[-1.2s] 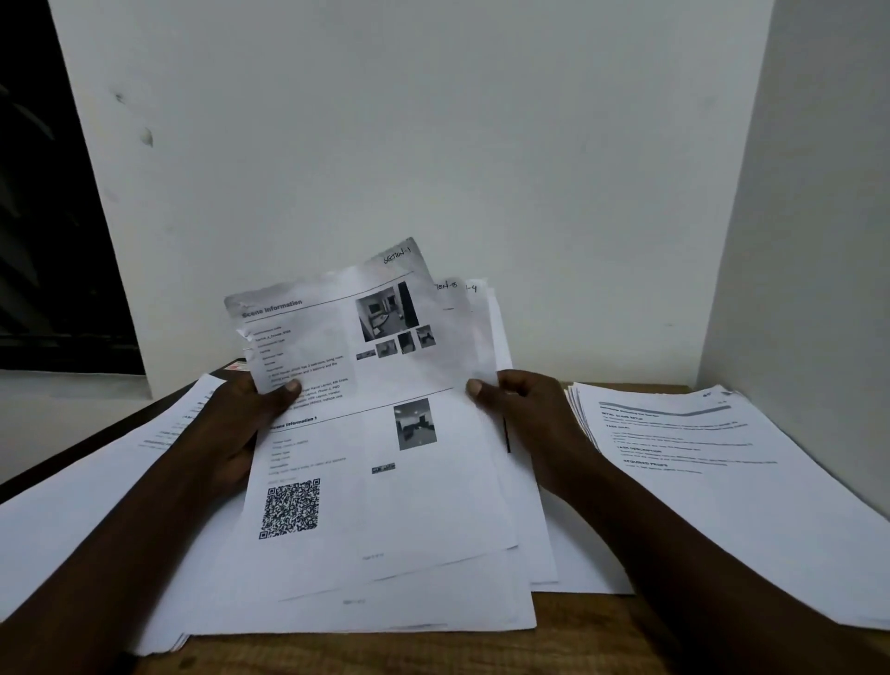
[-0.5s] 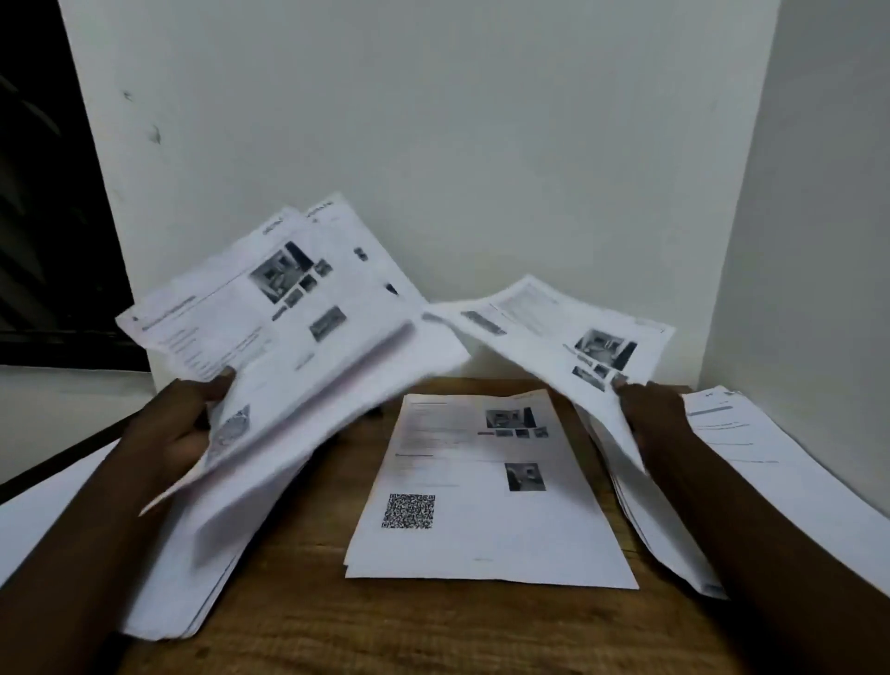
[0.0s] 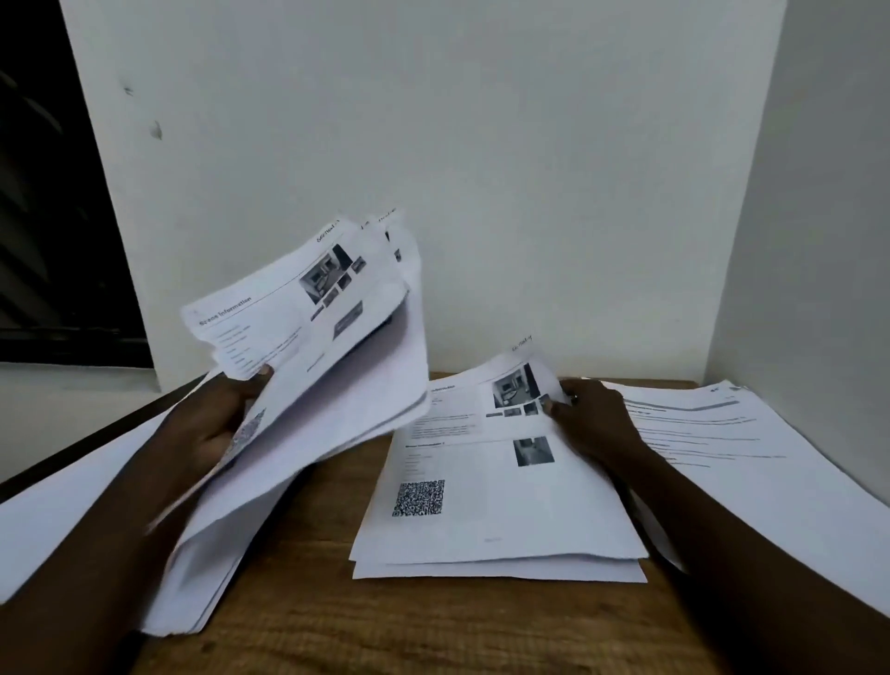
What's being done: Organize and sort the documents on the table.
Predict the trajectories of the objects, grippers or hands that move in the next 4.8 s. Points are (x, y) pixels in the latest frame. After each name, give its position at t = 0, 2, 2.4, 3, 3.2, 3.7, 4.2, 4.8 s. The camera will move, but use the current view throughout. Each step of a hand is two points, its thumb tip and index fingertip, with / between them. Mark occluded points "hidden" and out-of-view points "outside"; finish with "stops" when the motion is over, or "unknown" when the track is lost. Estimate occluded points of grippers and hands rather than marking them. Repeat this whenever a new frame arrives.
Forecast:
stack of photo and QR code sheets: (295, 362) (399, 423) (316, 370) (291, 347) (321, 368) (375, 414) (366, 416) (405, 434)
photo and QR code sheet: (487, 466) (581, 538) (581, 538) hidden hidden hidden hidden hidden
photo and QR code sheet: hidden hidden (596, 302) (482, 468) (498, 476) (563, 518) hidden hidden
photo and QR code sheet: hidden hidden hidden hidden hidden hidden (530, 440) (559, 484)
left hand: (255, 383)/(286, 358) (332, 382)/(349, 360) (263, 366)/(278, 353) (269, 361)/(288, 369) (267, 363)/(291, 358) (307, 377)/(319, 358) (297, 368)/(314, 358) (345, 376)/(352, 373)
right hand: (545, 400)/(545, 393) (494, 338)/(492, 358) (642, 379)/(638, 380) (552, 406)/(545, 392) (549, 424)/(554, 404) (493, 349)/(462, 391) (560, 384)/(555, 380) (566, 395)/(579, 388)

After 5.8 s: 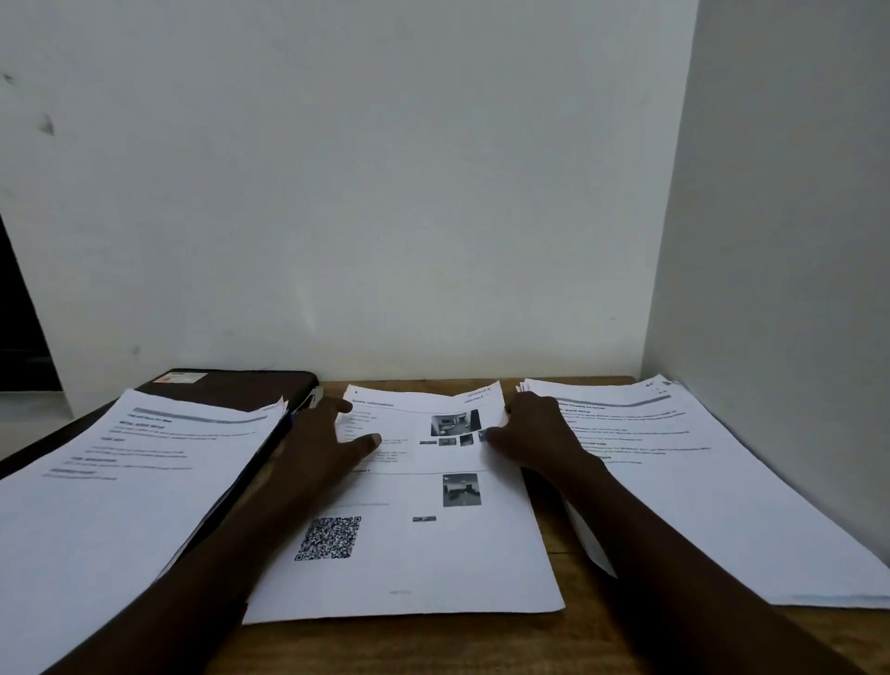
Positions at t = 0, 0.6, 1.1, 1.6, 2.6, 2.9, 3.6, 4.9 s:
stack of photo and QR code sheets: (414, 490) (422, 464) (421, 259) (400, 330) (407, 498) (410, 500) (412, 493) (412, 493)
left hand: (383, 436)/(351, 406) (373, 399)/(338, 392) (364, 305)/(353, 286) (360, 370)/(356, 342) (336, 456)/(326, 426) (317, 393)/(315, 389) (267, 483)/(282, 436) (594, 408)/(575, 417)
right hand: (492, 428)/(503, 428) (472, 405)/(469, 404) (501, 258)/(498, 239) (462, 324)/(458, 315) (496, 433)/(510, 425) (482, 427)/(486, 433) (470, 415)/(461, 419) (665, 411)/(654, 398)

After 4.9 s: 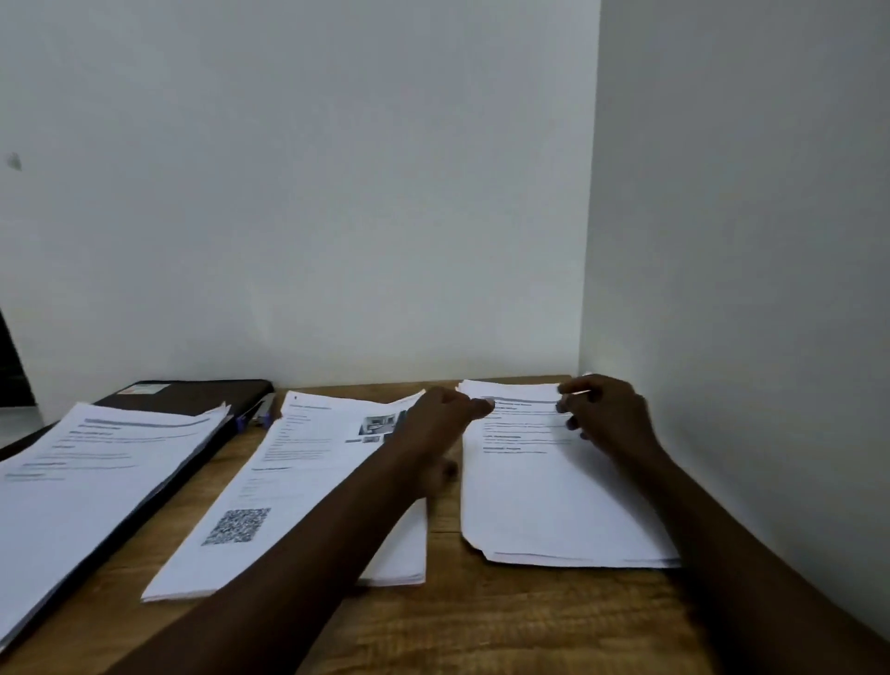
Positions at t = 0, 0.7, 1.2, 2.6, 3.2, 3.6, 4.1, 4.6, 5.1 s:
stack of text documents: (556, 473) (561, 459) (527, 279) (500, 382) (392, 461) (387, 458) (381, 458) (381, 473) (381, 484)
printed text sheet: hidden hidden hidden hidden hidden hidden hidden (570, 445) (569, 480)
left hand: (490, 403)/(479, 412) (503, 444)/(511, 430) (470, 319)/(463, 299) (442, 365)/(459, 343) (352, 421)/(351, 397) (346, 421)/(345, 393) (327, 420)/(338, 388) (322, 427)/(329, 399) (324, 423)/(328, 398)
right hand: (566, 404)/(557, 393) (567, 392)/(567, 381) (579, 290)/(579, 282) (543, 312)/(543, 297) (496, 381)/(479, 379) (476, 395)/(464, 392) (472, 378)/(491, 392) (601, 387)/(597, 374) (492, 451)/(507, 421)

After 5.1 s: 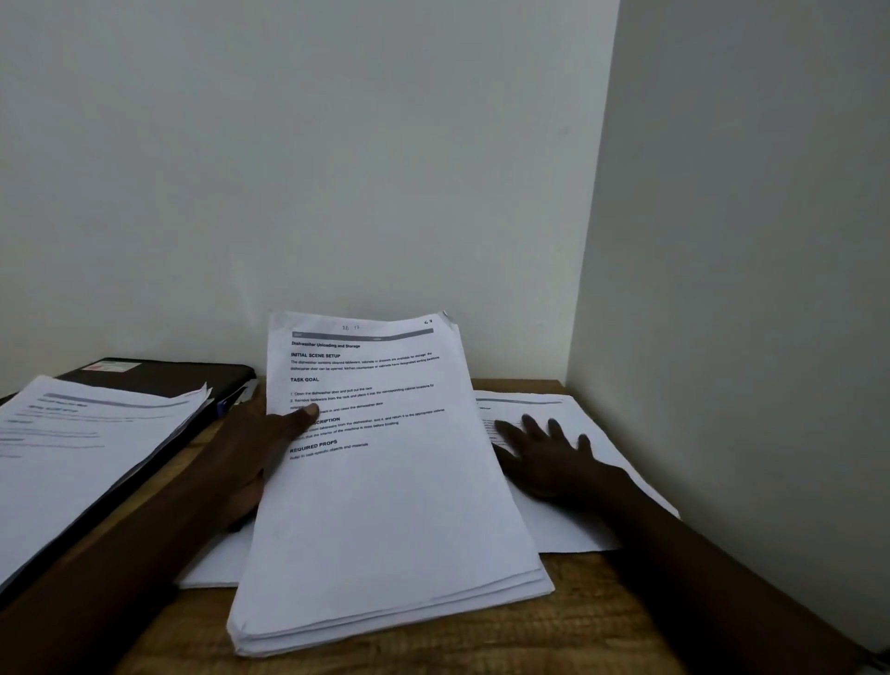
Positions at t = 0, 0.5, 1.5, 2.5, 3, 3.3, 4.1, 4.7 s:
stack of text documents: (382, 473) (389, 466) (345, 432) (357, 443) (374, 449) (345, 441) (348, 433) (376, 454)
printed text sheet: (563, 480) (587, 499) (587, 499) hidden hidden hidden hidden hidden
printed text sheet: hidden hidden (546, 445) (567, 496) (567, 496) hidden hidden hidden
printed text sheet: hidden hidden hidden hidden (406, 428) (544, 420) (559, 490) (585, 532)
left hand: (319, 409)/(323, 384) (324, 404)/(328, 377) (269, 378)/(286, 376) (289, 391)/(306, 385) (302, 382)/(325, 377) (278, 382)/(289, 374) (276, 378)/(296, 371) (302, 389)/(318, 365)
right hand: (487, 448)/(501, 420) (468, 372)/(469, 394) (599, 424)/(591, 406) (477, 372)/(474, 398) (482, 410)/(473, 397) (590, 380)/(599, 408) (553, 405)/(563, 384) (462, 399)/(460, 399)

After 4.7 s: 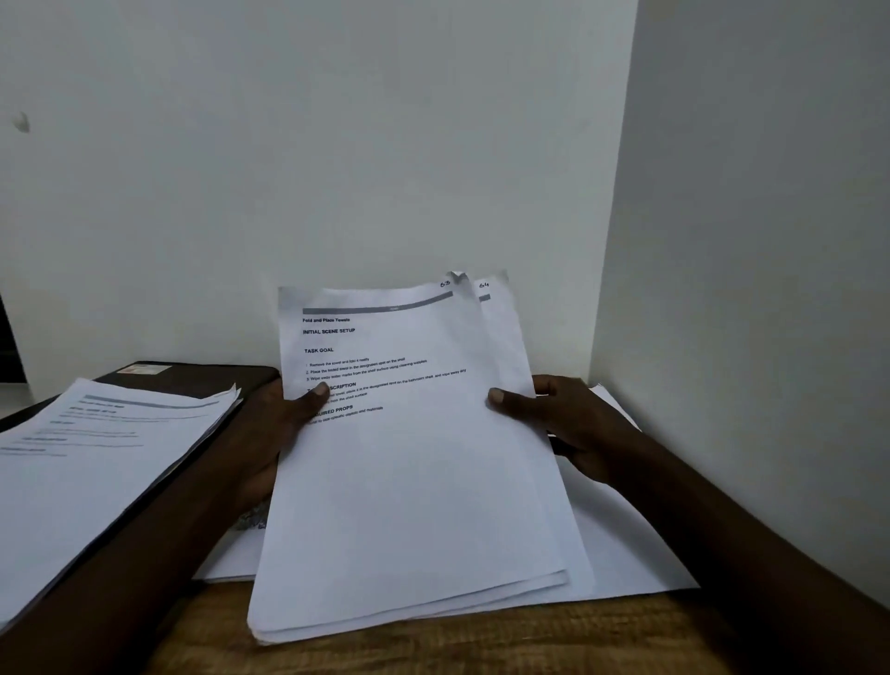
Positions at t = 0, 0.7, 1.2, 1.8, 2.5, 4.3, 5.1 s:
stack of text documents: (403, 452) (402, 448) (404, 449) (403, 451) (408, 450) (337, 416) (380, 446)
printed text sheet: hidden hidden hidden hidden hidden (575, 438) (610, 523)
left hand: (330, 389)/(344, 365) (325, 386)/(344, 364) (326, 386)/(344, 365) (325, 386)/(344, 364) (328, 390)/(341, 367) (281, 387)/(306, 377) (318, 391)/(329, 358)
right hand: (488, 396)/(485, 397) (492, 372)/(494, 358) (491, 379)/(505, 392) (500, 360)/(492, 369) (511, 355)/(519, 379) (608, 404)/(592, 399) (484, 384)/(464, 397)

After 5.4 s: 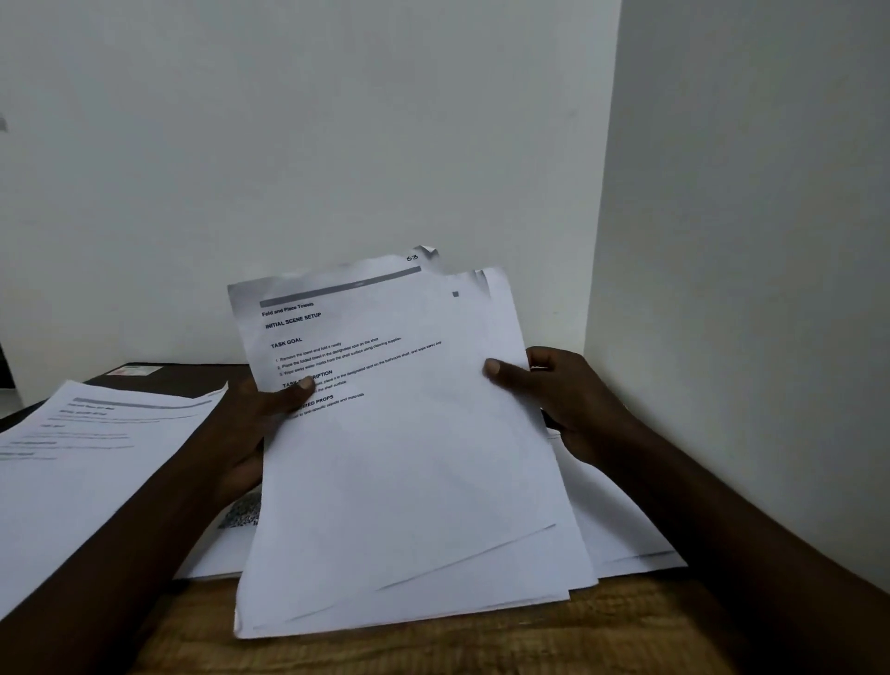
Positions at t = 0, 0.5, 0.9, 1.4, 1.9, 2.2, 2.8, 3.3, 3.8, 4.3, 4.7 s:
stack of text documents: (389, 443) (387, 444) (358, 442) (375, 449) (411, 449) (416, 448) (335, 413) (369, 426) (385, 441) (357, 417) (372, 439)
printed text sheet: hidden (547, 390) (587, 457) (590, 463) (602, 498) (602, 498) (602, 498) hidden hidden hidden hidden
printed text sheet: hidden hidden hidden hidden hidden (432, 414) (573, 419) (583, 475) (583, 475) hidden hidden
printed text sheet: hidden hidden hidden hidden hidden hidden hidden hidden hidden (568, 404) (593, 462)
left hand: (317, 386)/(327, 353) (317, 390)/(325, 356) (292, 386)/(298, 360) (314, 391)/(319, 367) (332, 374)/(350, 369) (330, 380)/(351, 375) (238, 364)/(242, 356) (278, 362)/(292, 358) (311, 369)/(318, 362) (283, 364)/(291, 352) (307, 380)/(318, 366)
right hand: (485, 362)/(502, 384) (574, 346)/(568, 340) (636, 394)/(633, 388) (594, 387)/(600, 383) (489, 383)/(508, 360) (515, 377)/(512, 351) (637, 392)/(637, 386) (556, 372)/(564, 365) (472, 393)/(470, 397) (609, 334)/(610, 351) (620, 418)/(628, 418)

